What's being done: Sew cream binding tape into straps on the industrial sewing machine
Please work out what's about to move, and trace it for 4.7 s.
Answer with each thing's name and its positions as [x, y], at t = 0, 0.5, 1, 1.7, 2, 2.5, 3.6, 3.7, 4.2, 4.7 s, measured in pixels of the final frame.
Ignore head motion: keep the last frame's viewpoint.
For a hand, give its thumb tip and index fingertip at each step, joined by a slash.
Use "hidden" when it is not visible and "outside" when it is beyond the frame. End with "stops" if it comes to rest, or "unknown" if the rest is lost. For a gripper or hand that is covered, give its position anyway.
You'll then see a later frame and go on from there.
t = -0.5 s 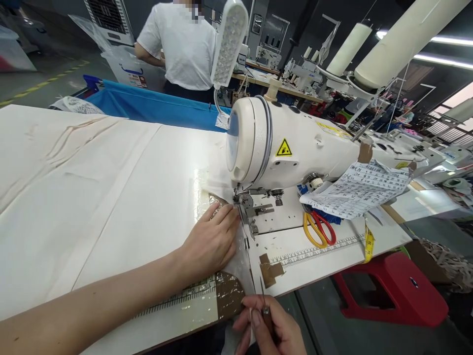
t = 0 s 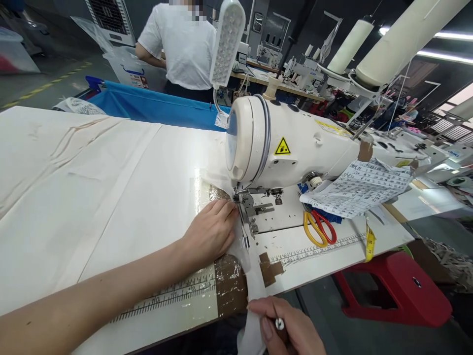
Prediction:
wooden-handled awl: hidden hidden [251, 232] [248, 226] [247, 223] [245, 223] hidden hidden hidden hidden
sheer white fabric piece: [251, 281] [240, 289] [237, 251] [236, 247] [235, 244] [236, 242] [257, 293] [257, 292] [259, 297] [247, 297]
left hand: [232, 223]/[237, 211] [232, 204]/[232, 208] [234, 208]/[233, 209] [235, 207]/[233, 208] [231, 206]/[230, 205] [232, 205]/[233, 207] [224, 231]/[239, 217] [225, 230]/[239, 216] [224, 223]/[239, 212] [227, 217]/[239, 210]

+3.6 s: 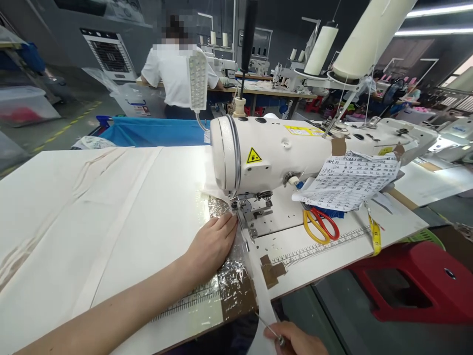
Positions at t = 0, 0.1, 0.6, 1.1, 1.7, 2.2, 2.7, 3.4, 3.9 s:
wooden-handled awl: hidden hidden hidden hidden [266, 274] [256, 253] [243, 254] [248, 235] [247, 233]
sheer white fabric piece: [261, 296] [261, 295] [262, 299] [251, 299] [245, 284] [239, 272] [230, 267] [231, 246] [229, 242]
left hand: [224, 238]/[238, 222] [225, 237]/[238, 222] [223, 230]/[237, 218] [226, 225]/[237, 217] [225, 226]/[238, 219] [226, 226]/[235, 217] [227, 226]/[234, 215] [230, 211]/[230, 215] [232, 211]/[231, 215]

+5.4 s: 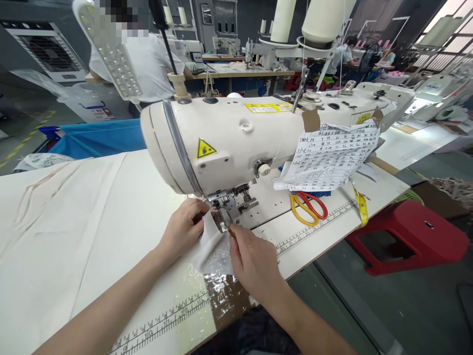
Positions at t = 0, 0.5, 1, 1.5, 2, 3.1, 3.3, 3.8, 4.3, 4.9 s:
wooden-handled awl: [230, 229] [229, 234] [252, 295] [254, 289] [248, 272] [232, 254] [232, 252] [251, 261] [269, 256] [269, 254]
sheer white fabric piece: [214, 247] [214, 246] [230, 278] [233, 280] [232, 273] [221, 253] [214, 248] [218, 240] [206, 227] [200, 216]
cream binding tape: hidden hidden [239, 260] [239, 260] [239, 260] hidden hidden [239, 269] [244, 272] [244, 273]
left hand: [212, 211]/[209, 216] [206, 218]/[218, 219] [213, 230]/[221, 220] [217, 239]/[222, 219] [220, 243]/[223, 219] [213, 236]/[219, 216] [202, 227]/[215, 213] [217, 244]/[225, 225] [219, 248]/[226, 227] [224, 251]/[227, 228]
right hand: [234, 238]/[228, 227] [236, 240]/[231, 227] [262, 307]/[244, 296] [265, 299]/[246, 283] [260, 281]/[243, 271] [242, 261]/[229, 252] [239, 261]/[226, 250] [252, 266]/[240, 256] [263, 258]/[254, 254] [262, 258]/[255, 256]

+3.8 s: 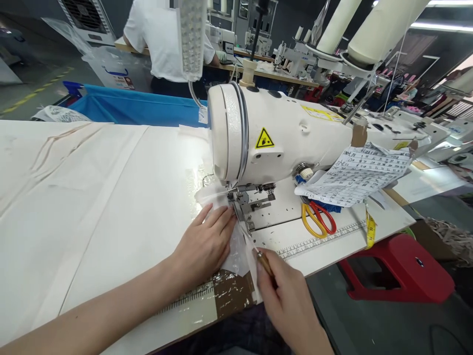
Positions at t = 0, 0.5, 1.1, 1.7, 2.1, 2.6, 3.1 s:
wooden-handled awl: [261, 258] [278, 257] [279, 256] [275, 250] [243, 260] [234, 236] [246, 251]
sheer white fabric piece: [229, 232] [220, 216] [216, 204] [210, 194] [209, 184] [207, 180] [207, 176]
cream binding tape: [252, 263] [254, 268] [254, 269] [255, 272] [241, 230] [240, 226] [241, 236]
left hand: [229, 235]/[237, 218] [230, 240]/[237, 220] [234, 243]/[239, 222] [232, 233]/[235, 213] [228, 224]/[231, 211] [226, 222]/[231, 209] [222, 215]/[227, 204]
right hand: [262, 263]/[250, 252] [273, 259]/[263, 253] [273, 258]/[263, 254] [277, 261]/[273, 238] [237, 251]/[229, 243] [236, 243]/[229, 231] [250, 268]/[239, 247]

